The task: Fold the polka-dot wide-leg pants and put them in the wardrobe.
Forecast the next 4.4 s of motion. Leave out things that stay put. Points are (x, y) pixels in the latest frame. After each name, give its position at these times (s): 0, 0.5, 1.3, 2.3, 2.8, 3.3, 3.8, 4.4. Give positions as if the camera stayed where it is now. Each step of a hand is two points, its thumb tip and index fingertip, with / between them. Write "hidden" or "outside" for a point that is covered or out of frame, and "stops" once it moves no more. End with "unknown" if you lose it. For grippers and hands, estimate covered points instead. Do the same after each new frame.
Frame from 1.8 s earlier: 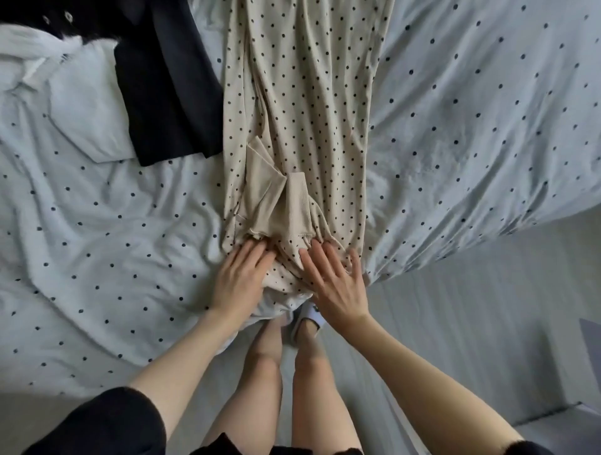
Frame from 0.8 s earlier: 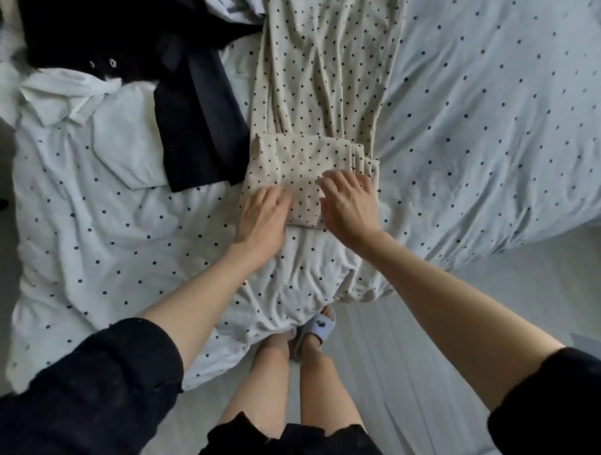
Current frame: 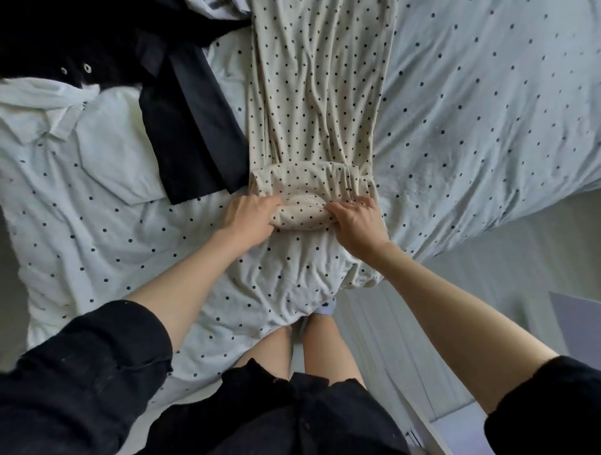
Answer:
beige polka-dot pants: (316, 122) (333, 54) (322, 58) (349, 44) (335, 55) (339, 71) (350, 53) (336, 48)
left hand: (266, 217)/(280, 200) (263, 150)/(280, 136) (280, 145)/(297, 124) (285, 43)/(308, 0) (296, 119)/(320, 66) (307, 126)/(314, 96) (291, 32)/(287, 16) (307, 52)/(323, 28)
right hand: (335, 213)/(326, 205) (360, 143)/(372, 153) (346, 136)/(329, 112) (379, 15)/outside (351, 130)/(344, 83) (376, 106)/(346, 95) (338, 120)/(335, 53) (352, 79)/(340, 36)

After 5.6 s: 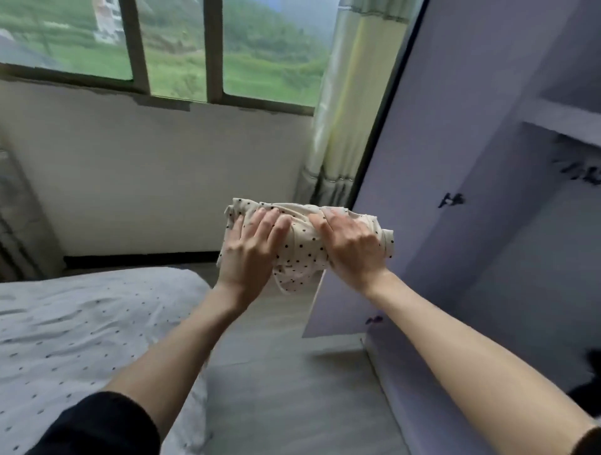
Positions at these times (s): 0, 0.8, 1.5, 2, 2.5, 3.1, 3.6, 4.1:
beige polka-dot pants: (302, 239) (594, 109) outside outside outside outside outside outside
left hand: (269, 253)/(279, 223) (557, 103)/outside outside outside outside outside outside outside
right hand: (326, 232)/(316, 212) outside outside outside outside outside outside outside

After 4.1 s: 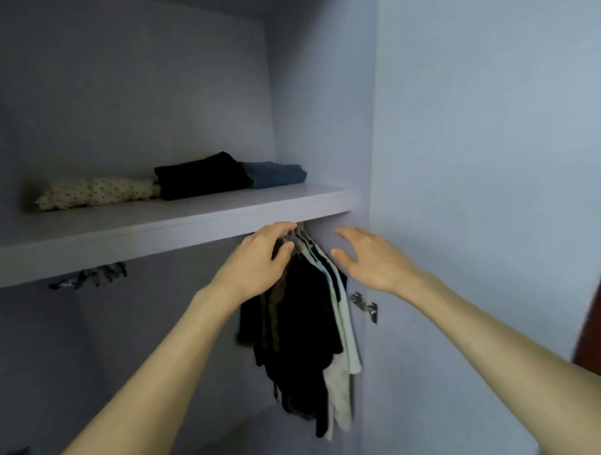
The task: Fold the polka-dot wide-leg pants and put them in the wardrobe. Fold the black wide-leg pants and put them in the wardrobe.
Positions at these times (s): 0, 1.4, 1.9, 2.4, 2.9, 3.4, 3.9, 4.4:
left hand: (293, 240)/(298, 219) outside outside unknown
right hand: (330, 245)/(330, 223) outside unknown

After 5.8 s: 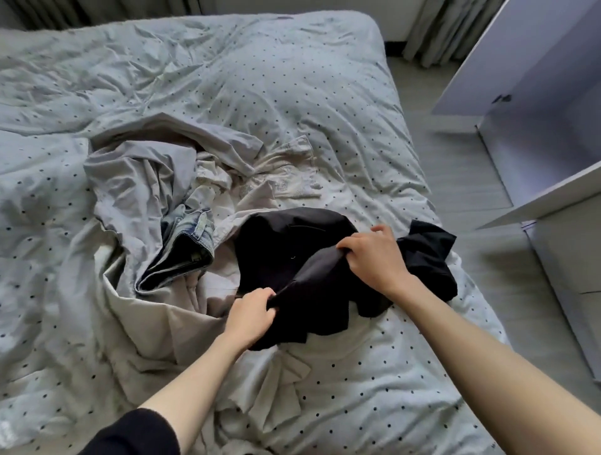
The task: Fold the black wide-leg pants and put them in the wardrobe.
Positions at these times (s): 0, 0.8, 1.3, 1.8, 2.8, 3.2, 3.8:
black wide-leg pants: (315, 277) (362, 265) (368, 257) (403, 228) (389, 233) (341, 261) (363, 276)
left hand: (276, 305)/(276, 292) (371, 231)/(359, 204) (403, 157)/(416, 154) (388, 235)/(367, 179) (333, 181)/(333, 175) (297, 146)/(291, 151) (283, 214)/(330, 175)
right hand: (348, 244)/(334, 242) (417, 207)/(412, 203) (425, 186)/(430, 152) (574, 68)/(579, 77) outside (484, 251)/(478, 232) (537, 253)/(538, 187)

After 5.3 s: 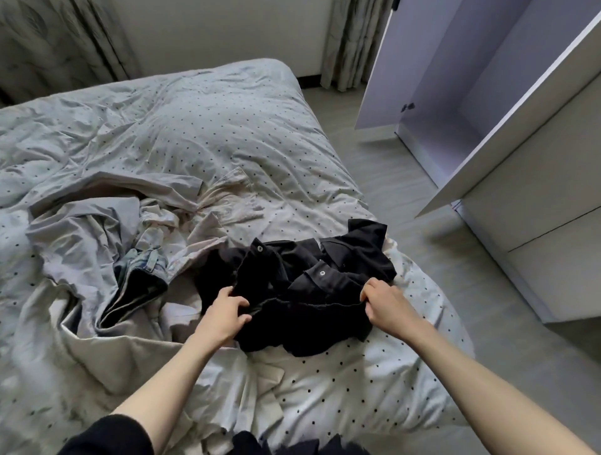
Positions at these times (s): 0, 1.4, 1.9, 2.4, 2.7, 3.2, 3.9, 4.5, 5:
black wide-leg pants: (300, 296) (482, 187) outside outside (569, 206) (315, 256) (298, 306) (311, 297) (271, 289)
pile of pale clothes and jeans: (131, 267) (131, 267) (131, 267) (131, 267) (131, 267) (131, 267) (131, 267) (168, 277) (119, 273)
left hand: (248, 316)/(247, 301) outside unknown
right hand: (368, 296)/(360, 294) outside unknown

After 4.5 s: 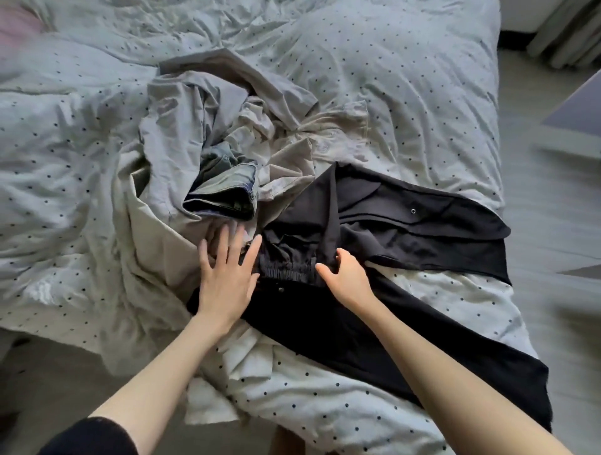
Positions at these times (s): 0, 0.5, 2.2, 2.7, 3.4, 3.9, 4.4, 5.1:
black wide-leg pants: (357, 281) (318, 248) (330, 254) (353, 260) (362, 210) (344, 220) (362, 226) (397, 232)
pile of pale clothes and jeans: (216, 174) (179, 147) (172, 169) stops
left hand: (252, 281)/(253, 239) (213, 210)/(185, 157) (258, 305)/(256, 307) (263, 294)/(261, 299) (341, 182)/(331, 164) (383, 219)/(381, 196) (393, 222)/(388, 202) (393, 225)/(393, 204)
right hand: (317, 262)/(330, 253) (303, 228)/(302, 223) (424, 379)/(424, 388) (493, 414)/(490, 415) (484, 228)/(487, 220) (487, 229)/(506, 215) (508, 227)/(509, 220) (536, 220)/(552, 234)

